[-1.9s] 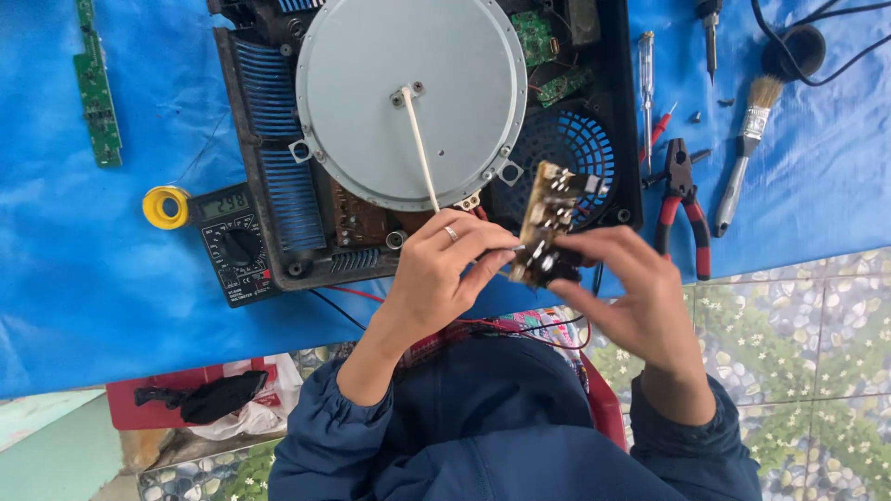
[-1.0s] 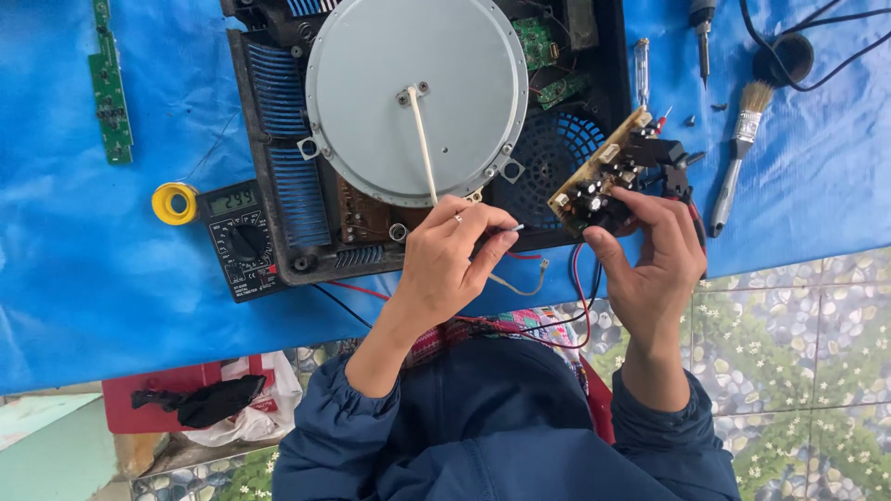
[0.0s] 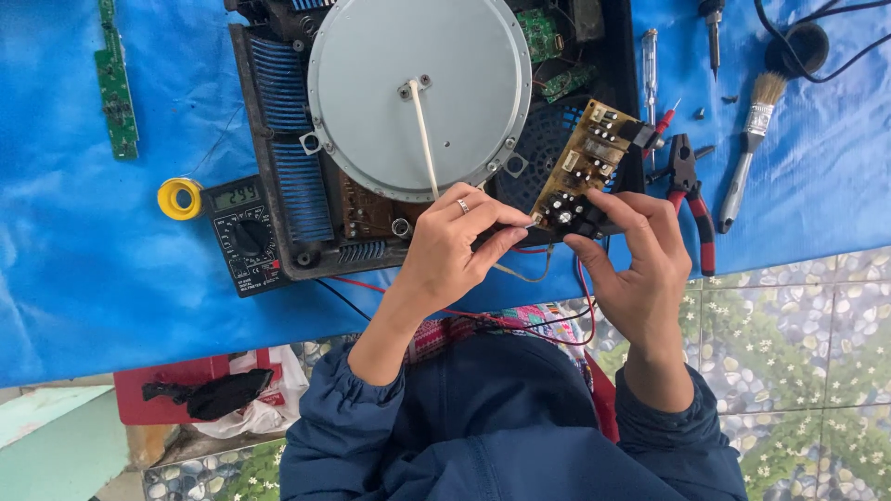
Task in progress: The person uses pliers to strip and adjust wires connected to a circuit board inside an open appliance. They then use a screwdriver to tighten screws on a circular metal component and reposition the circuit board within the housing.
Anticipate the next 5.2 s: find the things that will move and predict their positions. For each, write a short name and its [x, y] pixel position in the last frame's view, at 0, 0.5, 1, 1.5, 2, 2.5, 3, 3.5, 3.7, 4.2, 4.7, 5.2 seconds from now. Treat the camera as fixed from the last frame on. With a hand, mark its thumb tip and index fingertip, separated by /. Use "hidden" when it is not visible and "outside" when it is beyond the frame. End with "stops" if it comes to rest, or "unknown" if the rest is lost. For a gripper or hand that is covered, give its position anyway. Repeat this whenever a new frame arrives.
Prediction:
tan circuit board: [588, 167] [587, 170] [590, 174] [581, 183] [555, 160] [548, 163] [540, 179] stops
clear-handled tester screwdriver: [650, 86] [650, 86] [650, 86] [650, 86] [650, 86] [650, 86] [650, 86] [655, 83] [676, 56] [856, 118] [770, 175] [783, 166]
left hand: [521, 223]/[524, 222] [525, 223]/[528, 223] [523, 223]/[527, 230] [528, 222]/[531, 228] [531, 204]/[531, 212] [531, 227]/[533, 218] [373, 212]/[362, 192] [375, 203]/[365, 189] [380, 206]/[362, 186] [378, 211]/[353, 185] stops
right hand: [569, 230]/[598, 191] [563, 227]/[598, 189] [556, 227]/[597, 195] [548, 226]/[583, 197] [560, 202]/[569, 169] [558, 208]/[571, 167] [755, 183]/[772, 164] [648, 90]/[667, 58] [670, 73]/[687, 60] [889, 95]/outside [777, 160]/[799, 167] [797, 150]/[817, 163]

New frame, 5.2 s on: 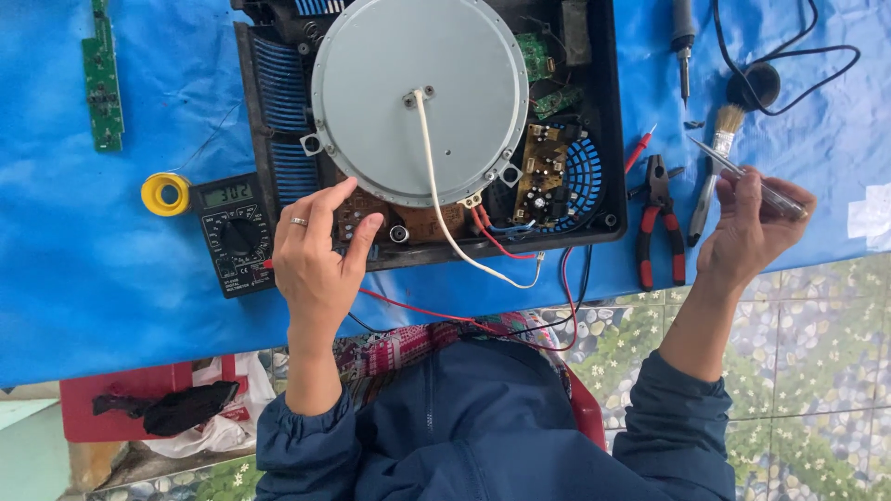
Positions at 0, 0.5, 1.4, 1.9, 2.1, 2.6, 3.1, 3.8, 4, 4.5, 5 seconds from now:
clear-handled tester screwdriver: [752, 181] [605, 182] [505, 155] [500, 132] [459, 152] [481, 156] [480, 173] [479, 190] [495, 188] [499, 190] [496, 202]
left hand: [373, 212]/[351, 184] [397, 207]/[345, 161] [400, 194]/[324, 141] [401, 194]/[324, 141] [403, 195]/[326, 142] [404, 196]/[325, 143] [401, 194]/[325, 140] [509, 196]/[500, 180] [516, 179]/[503, 163] [504, 171]/[501, 162] [505, 175]/[503, 172]
right hand: [754, 172]/[771, 185] [647, 175]/[682, 163] [571, 141]/[538, 158] [503, 117]/[492, 108] [538, 157]/[514, 135] [532, 119]/[543, 149] [526, 148]/[540, 169] [548, 179]/[516, 196] [497, 226]/[509, 150] [496, 201]/[518, 151] [484, 220]/[520, 125]

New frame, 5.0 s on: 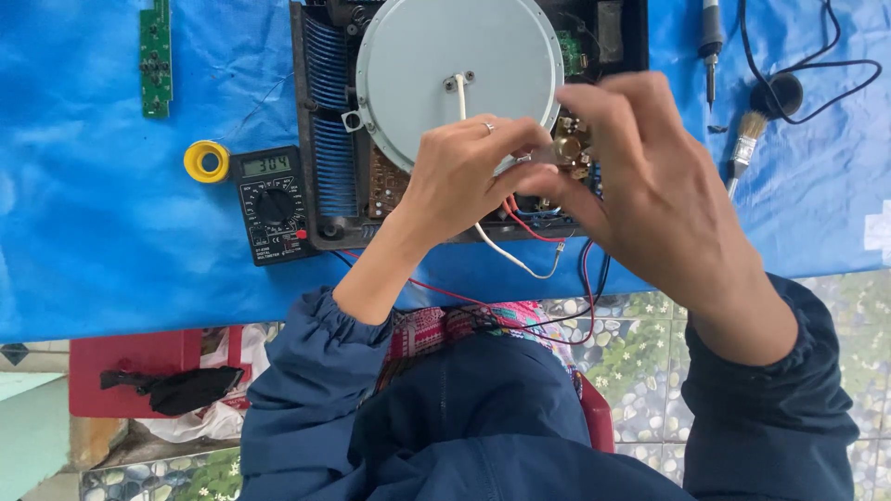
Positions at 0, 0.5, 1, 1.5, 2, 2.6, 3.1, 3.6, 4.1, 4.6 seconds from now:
clear-handled tester screwdriver: [554, 152] [510, 122] [461, 103] [407, 124] [502, 91] [621, 127] [617, 129] [594, 127] [584, 136] [589, 129]
left hand: [540, 155]/[539, 152] [541, 140]/[514, 138] [504, 117]/[474, 116] [437, 123]/[431, 123] [532, 162]/[531, 133] [514, 160]/[517, 134] [512, 168]/[515, 134] [563, 149]/[580, 103] [551, 138]/[556, 137] [560, 138]/[573, 112]
right hand: [526, 187]/[568, 97] [535, 177]/[548, 149] [520, 166]/[529, 165] [757, 132]/[764, 133] [678, 167]/[695, 127] [613, 120]/[623, 119] [609, 120]/[616, 124] [591, 133]/[603, 114] [558, 161]/[602, 118] [562, 132]/[588, 111]

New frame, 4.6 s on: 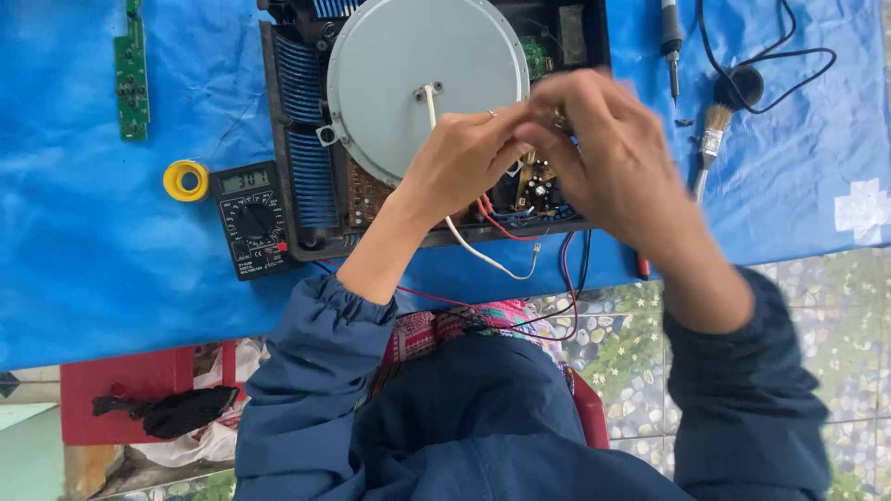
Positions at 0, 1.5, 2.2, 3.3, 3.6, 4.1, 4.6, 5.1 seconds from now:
clear-handled tester screwdriver: [550, 125] [551, 128] [538, 128] [535, 129] [537, 135] [540, 137] [540, 112] [469, 86]
left hand: [526, 135]/[537, 109] [533, 139]/[529, 127] [536, 143]/[521, 123] [526, 146]/[518, 118] [548, 142]/[523, 129] [536, 135]/[532, 130] [540, 129]/[524, 115] [510, 106]/[466, 110]
right hand: [521, 129]/[544, 108] [530, 136]/[571, 93] [535, 122]/[546, 121] [533, 127]/[537, 120] [513, 149]/[546, 92] [522, 133]/[543, 81] [538, 134]/[592, 56] [502, 145]/[517, 138]

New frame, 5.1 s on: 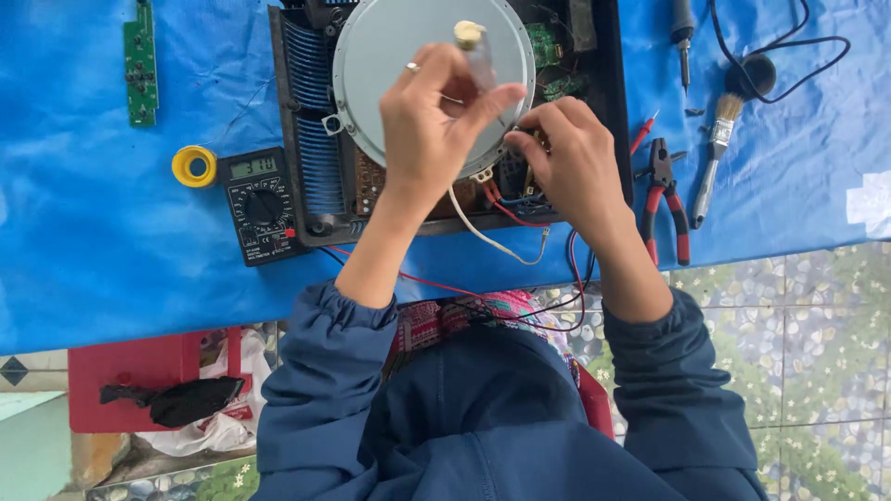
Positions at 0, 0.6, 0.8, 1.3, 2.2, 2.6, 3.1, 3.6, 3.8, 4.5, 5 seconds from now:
clear-handled tester screwdriver: [480, 70] [410, 77] [399, 86] [397, 94] [384, 108] [385, 107] [387, 113] [378, 111] stops
small metal mounting bracket: hidden hidden [517, 130] [516, 131] [513, 131] [515, 133] [516, 135] [518, 145] [518, 145] [511, 148] [516, 153]
left hand: [521, 90]/[477, 95] [453, 85]/[428, 91] [438, 89]/[423, 87] [431, 96]/[417, 96] [413, 110]/[404, 111] [414, 109]/[405, 109] [415, 110]/[405, 112] [404, 106]/[398, 108] stops
right hand: [510, 135]/[526, 127] [523, 136]/[519, 132] [525, 131]/[535, 133] [519, 133]/[530, 135] [516, 136]/[532, 128] [513, 130]/[530, 134] [521, 134]/[525, 131] [524, 156]/[522, 134] [525, 159]/[520, 138] [511, 155]/[508, 149] [522, 137]/[526, 128]

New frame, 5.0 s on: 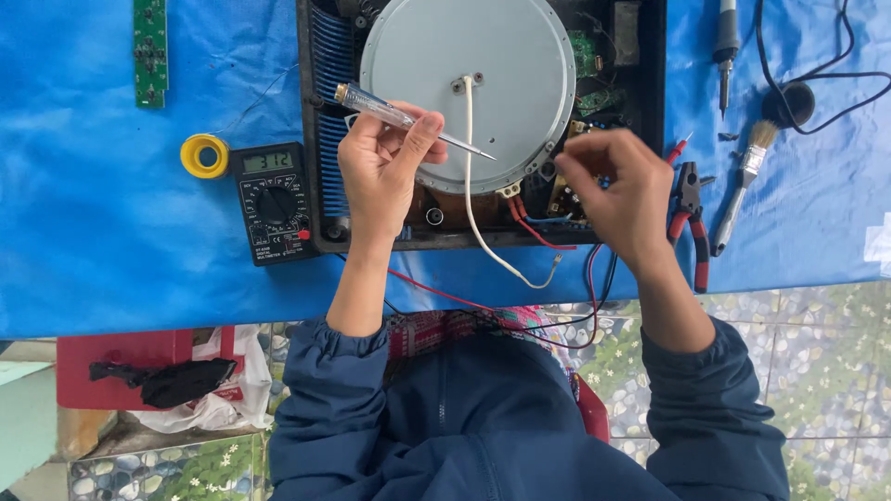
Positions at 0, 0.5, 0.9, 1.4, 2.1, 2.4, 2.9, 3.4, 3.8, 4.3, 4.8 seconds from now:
clear-handled tester screwdriver: [411, 124] [423, 118] [623, 100] [627, 127] [619, 143] [617, 144] [604, 149] [596, 147] [597, 141] [593, 144] [591, 146]
left hand: [437, 117]/[429, 117] [461, 120]/[446, 120] [629, 146]/[604, 100] [532, 171]/[528, 132] [530, 171]/[528, 133] [531, 170]/[529, 134] [532, 172]/[527, 133] [567, 142]/[565, 143] [566, 150]/[584, 133] [574, 146]/[578, 137] [569, 155]/[571, 140]
right hand: [557, 156]/[564, 149] [559, 146]/[563, 139] [618, 101]/[634, 71] [622, 122]/[649, 113] [606, 140]/[630, 128] [609, 140]/[631, 128] [589, 154]/[602, 118] [544, 149]/[602, 148] [554, 144]/[618, 143] [597, 154]/[598, 112] [591, 145]/[601, 142]

